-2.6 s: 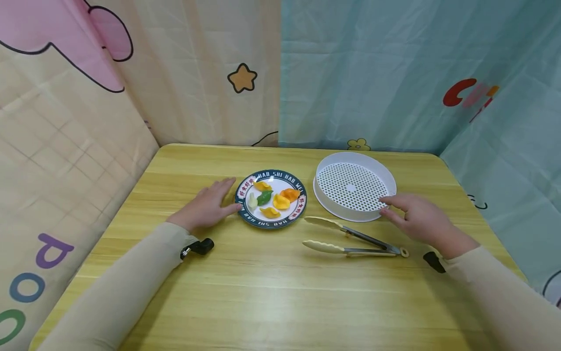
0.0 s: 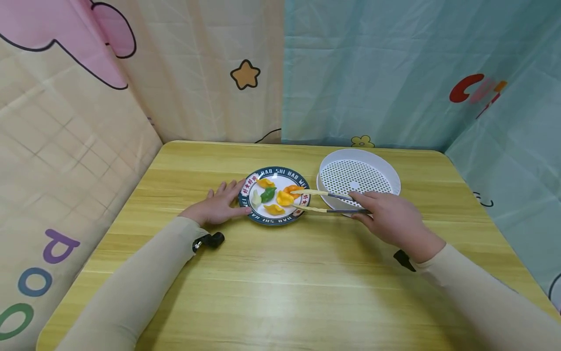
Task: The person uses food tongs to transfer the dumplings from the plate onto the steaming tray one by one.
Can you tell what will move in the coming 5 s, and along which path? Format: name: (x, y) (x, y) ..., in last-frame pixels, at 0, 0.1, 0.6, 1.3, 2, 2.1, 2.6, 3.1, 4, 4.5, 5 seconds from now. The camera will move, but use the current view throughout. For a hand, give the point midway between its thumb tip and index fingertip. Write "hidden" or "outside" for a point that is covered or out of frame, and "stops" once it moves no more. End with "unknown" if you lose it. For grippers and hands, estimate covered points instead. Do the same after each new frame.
metal food tongs with cream tips: (335, 204) (333, 204) (328, 203) (324, 203) (320, 201) (320, 201) (322, 201) (325, 199) (370, 176) (372, 180) (371, 181)
yellow dumpling: (285, 199) (285, 199) (285, 199) (285, 199) (285, 197) (285, 197) (283, 192) (283, 189) (335, 158) (337, 166) (337, 168)
right hand: (351, 208) (349, 207) (343, 206) (339, 205) (336, 204) (337, 204) (339, 206) (341, 207) (387, 188) stops

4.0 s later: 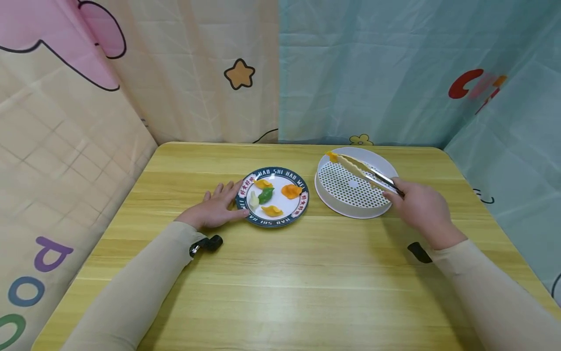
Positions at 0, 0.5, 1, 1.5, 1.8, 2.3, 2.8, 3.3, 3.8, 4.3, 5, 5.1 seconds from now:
metal food tongs with cream tips: (369, 175) (371, 179) (371, 180) (372, 179) (375, 177) (351, 180) (331, 196) (327, 198) (326, 198) (323, 195) (322, 190) (322, 189)
yellow dumpling: (333, 157) (336, 165) (336, 168) stops
right hand: (387, 187) (387, 192) (387, 191) (388, 194) (389, 188) (365, 189) (348, 204) (343, 205) (343, 204) (342, 203) (341, 196) (340, 195)

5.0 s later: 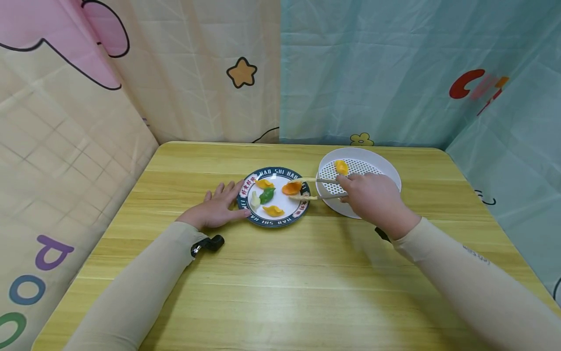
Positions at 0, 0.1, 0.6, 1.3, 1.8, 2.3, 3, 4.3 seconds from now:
metal food tongs with cream tips: (323, 189) (323, 188) (322, 185) (322, 186) (321, 188) (349, 171) (389, 175) (389, 174)
orange dumpling: (292, 188) (292, 187) (291, 185) (290, 186) (290, 187) (314, 159) (360, 163) (357, 168)
right hand: (342, 196) (342, 195) (341, 193) (337, 192) (338, 193) (368, 180) (406, 190) (406, 186)

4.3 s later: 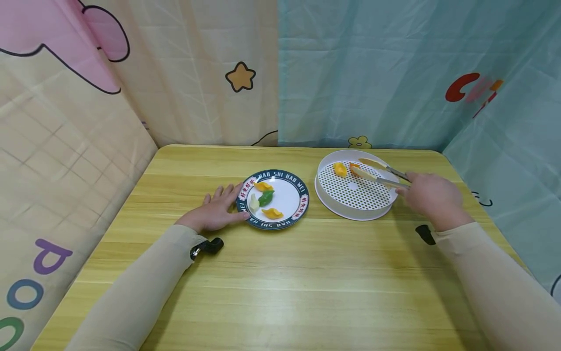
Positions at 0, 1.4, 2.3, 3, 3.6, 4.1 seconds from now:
metal food tongs with cream tips: (387, 175) (317, 205) (310, 214) stops
right hand: (403, 188) (332, 210) (325, 221) stops

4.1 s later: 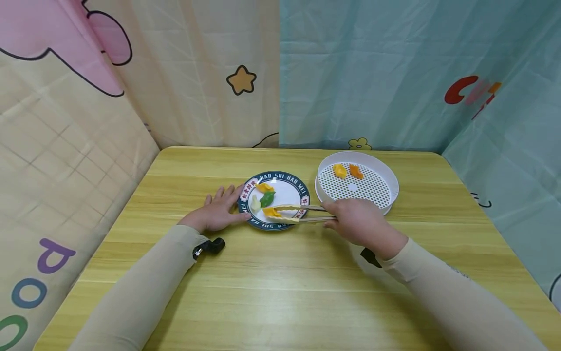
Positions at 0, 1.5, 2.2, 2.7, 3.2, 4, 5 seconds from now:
metal food tongs with cream tips: (309, 214) (361, 188) (361, 191) (360, 191) (362, 189) (344, 179) (301, 187)
yellow dumpling: (272, 213) (332, 174) (332, 178) stops
right hand: (322, 219) (375, 196) (373, 200) (373, 200) (375, 197) (354, 188) (312, 195)

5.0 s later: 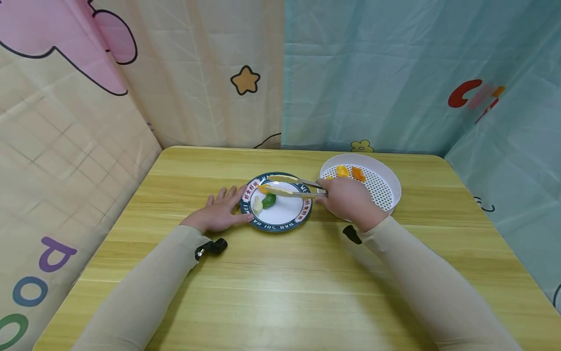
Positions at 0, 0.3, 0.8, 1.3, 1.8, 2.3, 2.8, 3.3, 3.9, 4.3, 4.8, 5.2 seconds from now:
metal food tongs with cream tips: (303, 188) (301, 186) (299, 184) (298, 182) (297, 180) (297, 180) (299, 180) (325, 173) (384, 180) (391, 188) stops
yellow dumpling: (265, 189) (265, 189) (265, 189) (265, 185) (265, 184) (266, 184) (267, 181) (286, 170) (345, 171) (353, 181) stops
right hand: (314, 196) (311, 194) (310, 188) (312, 190) (311, 188) (311, 188) (312, 185) (343, 183) (401, 189) (411, 194) stops

